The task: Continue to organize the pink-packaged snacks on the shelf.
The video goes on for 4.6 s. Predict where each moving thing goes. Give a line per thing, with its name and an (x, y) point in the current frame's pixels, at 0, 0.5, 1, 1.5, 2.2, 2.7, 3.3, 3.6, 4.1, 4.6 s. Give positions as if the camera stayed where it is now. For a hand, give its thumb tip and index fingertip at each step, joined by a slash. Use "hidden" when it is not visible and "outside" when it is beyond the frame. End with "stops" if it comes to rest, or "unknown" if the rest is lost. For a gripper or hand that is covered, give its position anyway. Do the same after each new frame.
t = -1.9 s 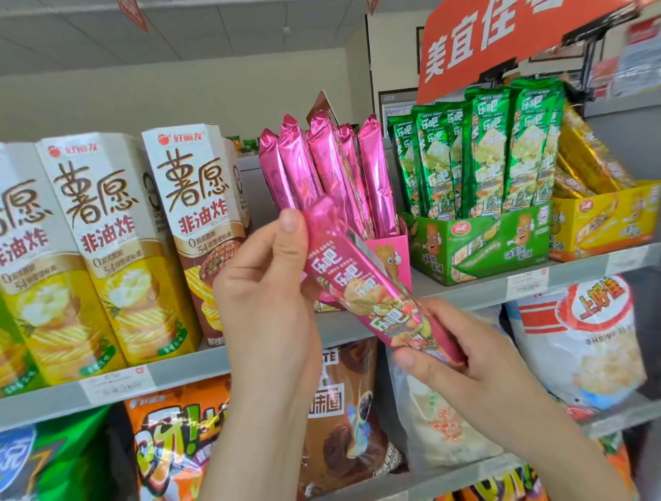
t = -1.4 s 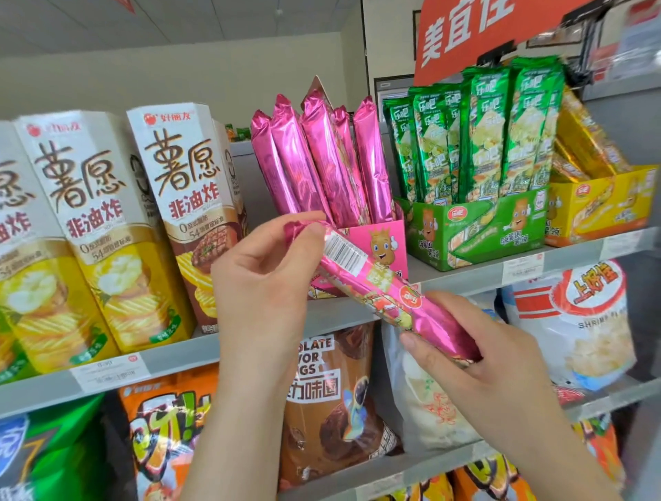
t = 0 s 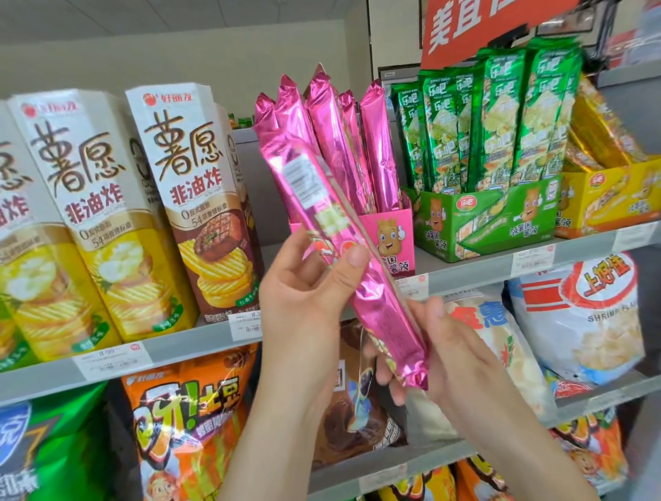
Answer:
pink foil snack pack: (346, 258) (350, 241) (305, 221) (310, 221) (315, 197) (358, 209) (387, 195) (395, 174) (484, 81) (380, 146)
left hand: (375, 251)/(341, 219) (380, 270)/(368, 233) (346, 246)/(343, 229) (341, 228)/(347, 217) (377, 249)/(373, 220) (410, 260)/(354, 217) (417, 255)/(380, 207) (424, 230)/(403, 195) (477, 208)/(446, 107) (375, 224)/(368, 212)
right hand: (428, 297)/(361, 298) (391, 317)/(376, 282) (385, 326)/(407, 292) (423, 317)/(407, 318) (409, 322)/(438, 323) (393, 340)/(452, 291) (428, 332)/(424, 289) (450, 309)/(448, 272) (434, 109)/(449, 69) (353, 158)/(393, 48)

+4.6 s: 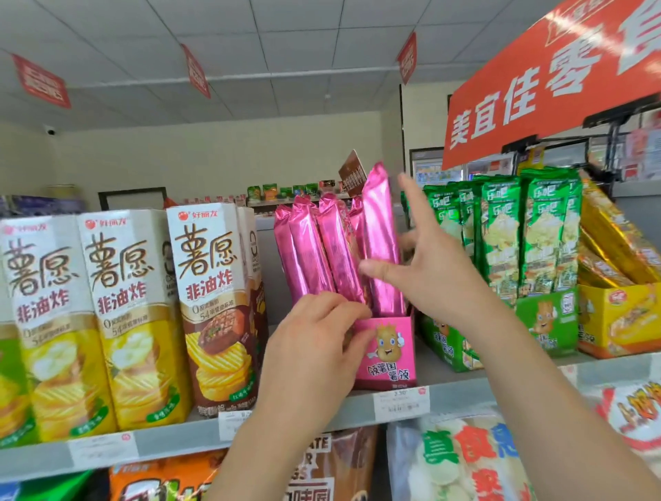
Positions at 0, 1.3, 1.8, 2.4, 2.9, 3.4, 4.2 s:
pink foil snack pack: (340, 253) (331, 202) (334, 364) (337, 382) (346, 358) (360, 354) (374, 308)
left hand: (373, 329)/(368, 315) (261, 103)/(260, 63) (271, 215)/(277, 198) (277, 248)/(311, 238) (295, 239)/(308, 227) (324, 235)/(334, 231) (432, 343)/(389, 275)
right hand: (357, 262)/(395, 174) (399, 285)/(405, 241) unknown

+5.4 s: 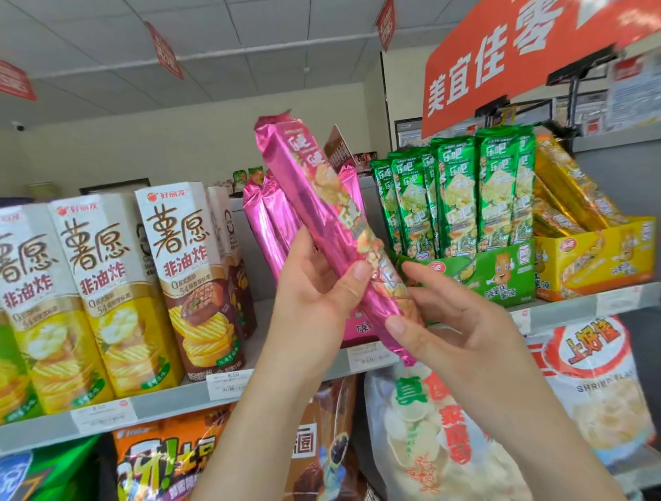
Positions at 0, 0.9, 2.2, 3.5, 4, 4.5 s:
pink foil snack pack: (336, 232) (405, 191) (348, 224) (337, 227) stops
pink foil snack pack: hidden (310, 236) (310, 236) (304, 227) (276, 147) (310, 356)
left hand: (369, 264)/(357, 227) (316, 91)/(345, 114) (335, 211)/(319, 153) (326, 225)/(314, 124) (253, 51)/outside (249, 250)/(267, 235)
right hand: (388, 325)/(396, 263) (389, 268)/(405, 223) (357, 258)/(367, 258) (361, 300)/(361, 285) (379, 281)/(377, 252) (344, 400)/(322, 358)

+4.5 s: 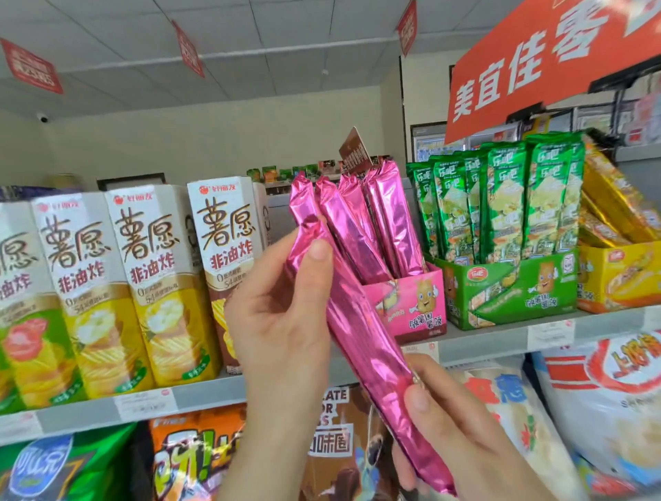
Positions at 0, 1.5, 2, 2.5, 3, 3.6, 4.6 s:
pink foil snack pack: (370, 356) (390, 379) (411, 371) (438, 372) (425, 382) (401, 399) (395, 426)
left hand: (318, 247)/(328, 233) (318, 269)/(340, 252) (306, 276)/(338, 292) (334, 329)/(350, 296) (399, 379)/(400, 345) (375, 388)/(388, 362) (436, 412)/(440, 341)
right hand: (407, 403)/(368, 359) (439, 446)/(412, 406) (443, 440)/(463, 387) (463, 424)/(482, 367) (466, 435)/(468, 366) (462, 427)/(446, 393) (450, 357)/(450, 330)

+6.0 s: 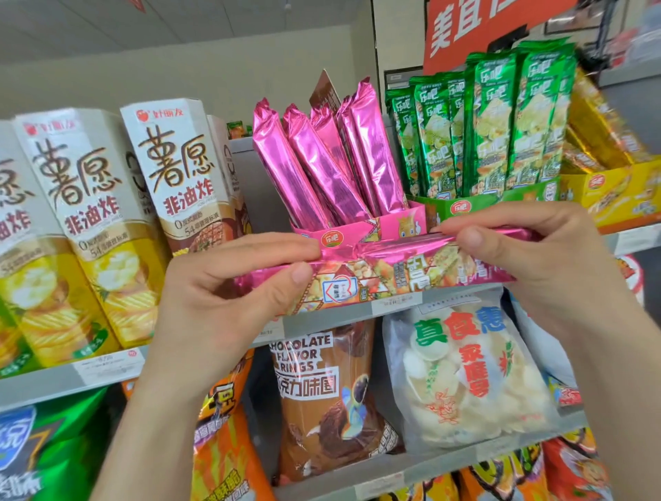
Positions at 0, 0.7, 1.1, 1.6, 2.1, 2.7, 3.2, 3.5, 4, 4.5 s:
pink foil snack pack: (384, 271) (387, 278) (387, 318) (379, 332) (357, 279) (489, 111) (367, 42) (338, 119) (331, 161) (333, 182)
left hand: (313, 265)/(315, 244) (333, 303)/(361, 264) (414, 335)/(419, 266) (419, 293)/(397, 230) (340, 154)/(351, 165) (300, 128)/(296, 109) (340, 96)/(356, 81) (347, 109)/(342, 41) (324, 106)/(304, 39) (311, 127)/(306, 75)
right hand: (466, 236)/(455, 221) (501, 177)/(456, 201) (459, 192)/(429, 192) (439, 193)/(406, 200) (379, 305)/(357, 255) (537, 141)/(450, 140) (349, 94)/(341, 53) (332, 142)/(335, 120) (324, 141)/(309, 12) (306, 89)/(300, 48)

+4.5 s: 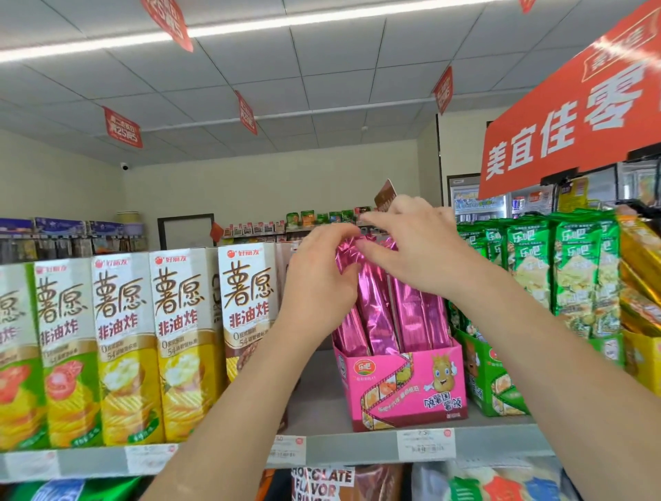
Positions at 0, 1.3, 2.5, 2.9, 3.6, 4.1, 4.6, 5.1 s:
pink foil snack pack: (374, 305) (360, 299) (360, 299) (360, 299) hidden hidden hidden hidden
pink foil snack pack: (350, 325) (345, 361) (414, 439) (417, 459) (420, 392) (406, 388) (405, 370) (359, 351)
left hand: (357, 263)/(357, 225) (309, 261)/(292, 245) (328, 322)/(344, 319) (332, 333)/(365, 351) (433, 385)/(410, 356) (416, 380)/(396, 337) (447, 427)/(436, 387) (425, 415)/(404, 380)
right hand: (355, 237)/(355, 204) (373, 427)/(365, 379) outside/(442, 452) outside/(448, 451) (461, 463)/(446, 406) outside/(450, 471) outside/(447, 431) outside/(443, 438)

